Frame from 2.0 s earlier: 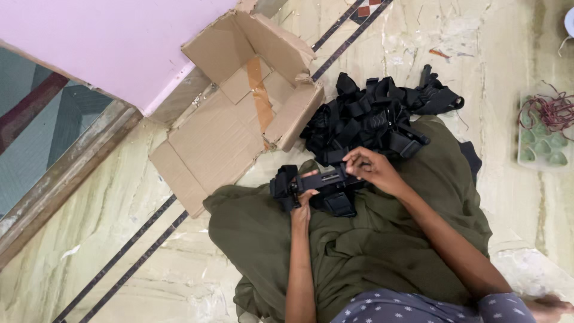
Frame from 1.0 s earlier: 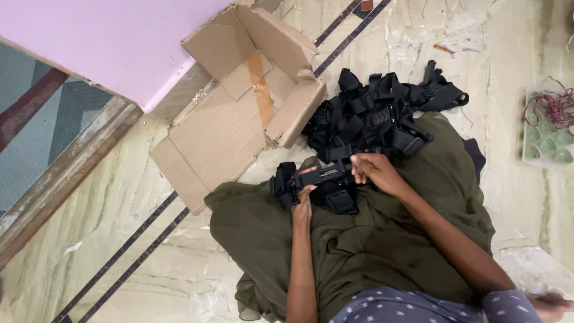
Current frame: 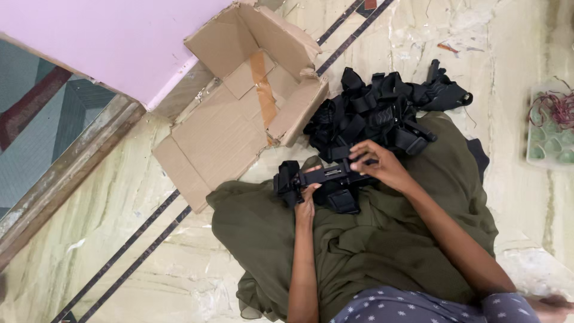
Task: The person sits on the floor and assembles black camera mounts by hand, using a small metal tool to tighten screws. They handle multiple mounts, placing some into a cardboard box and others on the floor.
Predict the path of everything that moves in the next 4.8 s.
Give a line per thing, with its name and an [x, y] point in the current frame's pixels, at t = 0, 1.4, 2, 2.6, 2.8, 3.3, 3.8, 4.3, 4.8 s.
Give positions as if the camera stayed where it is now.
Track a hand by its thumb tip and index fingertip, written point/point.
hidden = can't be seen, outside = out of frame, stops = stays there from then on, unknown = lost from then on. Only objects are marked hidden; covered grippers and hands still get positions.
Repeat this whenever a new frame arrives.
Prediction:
right hand: [356, 166]/[355, 152] [356, 170]/[355, 147] [354, 164]/[355, 148] [359, 154]/[356, 147] [355, 171]/[354, 152] [362, 152]/[361, 148] [358, 158]/[362, 148] [351, 172]/[350, 156] [352, 164]/[354, 155]

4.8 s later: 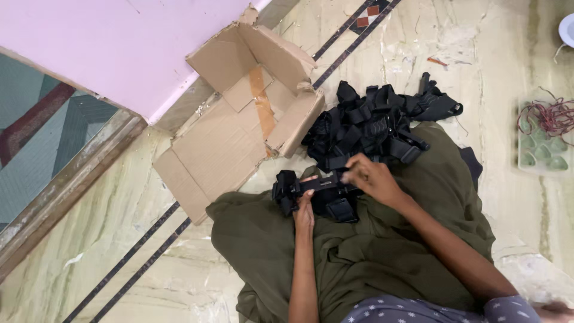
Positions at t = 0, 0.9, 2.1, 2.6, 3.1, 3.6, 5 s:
right hand: [348, 175]/[349, 167] [354, 164]/[357, 148] [349, 181]/[349, 160] [345, 187]/[342, 162] [343, 180]/[345, 179] [346, 176]/[336, 174] [342, 187]/[332, 183]

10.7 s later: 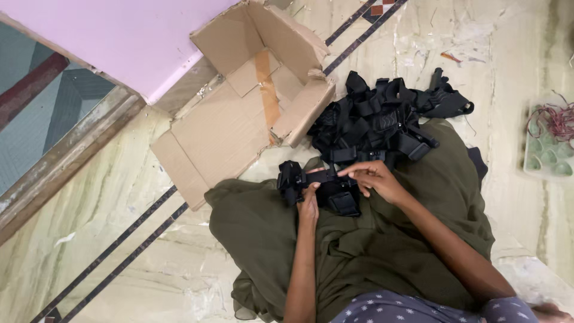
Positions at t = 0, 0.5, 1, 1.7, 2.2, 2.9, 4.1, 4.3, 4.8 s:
black head strap with mount bracket: [291, 182] [293, 182] [294, 181] [295, 172] [282, 169] [275, 173] [300, 184] [300, 182] [306, 182]
black phone clamp: [323, 176] [327, 177] [328, 177] [327, 174] [330, 175] [369, 109] [412, 74] stops
left hand: [318, 183]/[312, 172] [320, 183]/[318, 173] [322, 184]/[317, 176] [312, 181]/[314, 178] [308, 168]/[307, 161] [286, 176]/[281, 170] [319, 187]/[317, 177] [325, 187]/[321, 175] [329, 190]/[320, 178]
right hand: [353, 174]/[342, 174] [350, 174]/[342, 172] [345, 180]/[346, 171] [343, 176]/[345, 185] [346, 169]/[348, 160] [371, 123]/[370, 101] [345, 178]/[344, 169] [337, 180]/[336, 175] [340, 179]/[335, 174]

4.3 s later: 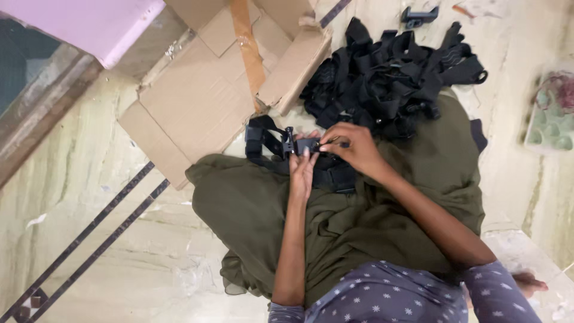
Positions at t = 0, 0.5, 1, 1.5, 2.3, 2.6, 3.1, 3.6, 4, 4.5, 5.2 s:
black head strap with mount bracket: [278, 146] [284, 144] [283, 137] [279, 130] [280, 134] [280, 134] [272, 139] [272, 139] [271, 134] [271, 134] [264, 130]
black head strap with mount plate: [337, 176] [337, 176] [337, 176] [337, 176] [337, 176] [337, 176] [337, 176] [337, 176] [337, 176] [337, 176] [326, 147]
bunch of black straps: [384, 81] [384, 81] [384, 81] [384, 81] [384, 81] [384, 81] [384, 81] [405, 69] [433, 68] [434, 57] [423, 53]
left hand: [307, 151]/[301, 135] [310, 152]/[299, 136] [310, 145]/[310, 149] [306, 138]/[298, 155] [308, 143]/[297, 161] [306, 144]/[296, 125] [274, 144]/[274, 122] [267, 142]/[273, 129] [266, 138]/[272, 126] [267, 136]/[274, 127] [250, 141]/[259, 132]
right hand: [323, 146]/[322, 139] [325, 143]/[319, 136] [326, 140]/[321, 133] [328, 134]/[318, 132] [325, 137]/[322, 131] [352, 101]/[345, 97] [355, 88]/[352, 88] [323, 107]/[313, 68] [391, 58]/[400, 33] [431, 53]/[458, 30] [338, 133]/[331, 106]

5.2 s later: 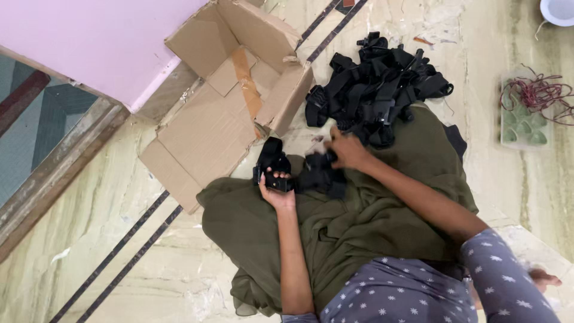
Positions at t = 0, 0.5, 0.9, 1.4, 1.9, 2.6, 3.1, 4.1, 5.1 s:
black head strap with mount bracket: [273, 168] [272, 168] [273, 166] [276, 165] [274, 169] [283, 163] [272, 166] stops
black head strap with mount plate: [323, 174] [316, 146] [316, 146] [316, 146] hidden hidden hidden hidden hidden
bunch of black straps: [377, 92] [377, 92] [377, 92] [359, 54] [336, 76] [337, 73] [337, 73] [339, 73] [334, 81]
left hand: [261, 177]/[269, 170] [262, 178]/[268, 170] [263, 173]/[270, 165] [265, 171]/[271, 165] [264, 173]/[271, 166] [302, 168]/[303, 154] [283, 164]/[274, 152] [294, 161]/[288, 153] [302, 165]/[292, 152]
right hand: [335, 165]/[326, 144] [340, 128]/[337, 105] [365, 145]/[376, 97] [365, 68]/[381, 34] [342, 90]/[342, 61] [360, 102]/[364, 99] [360, 97]/[364, 93] [345, 121]/[345, 94] [349, 122]/[336, 113]

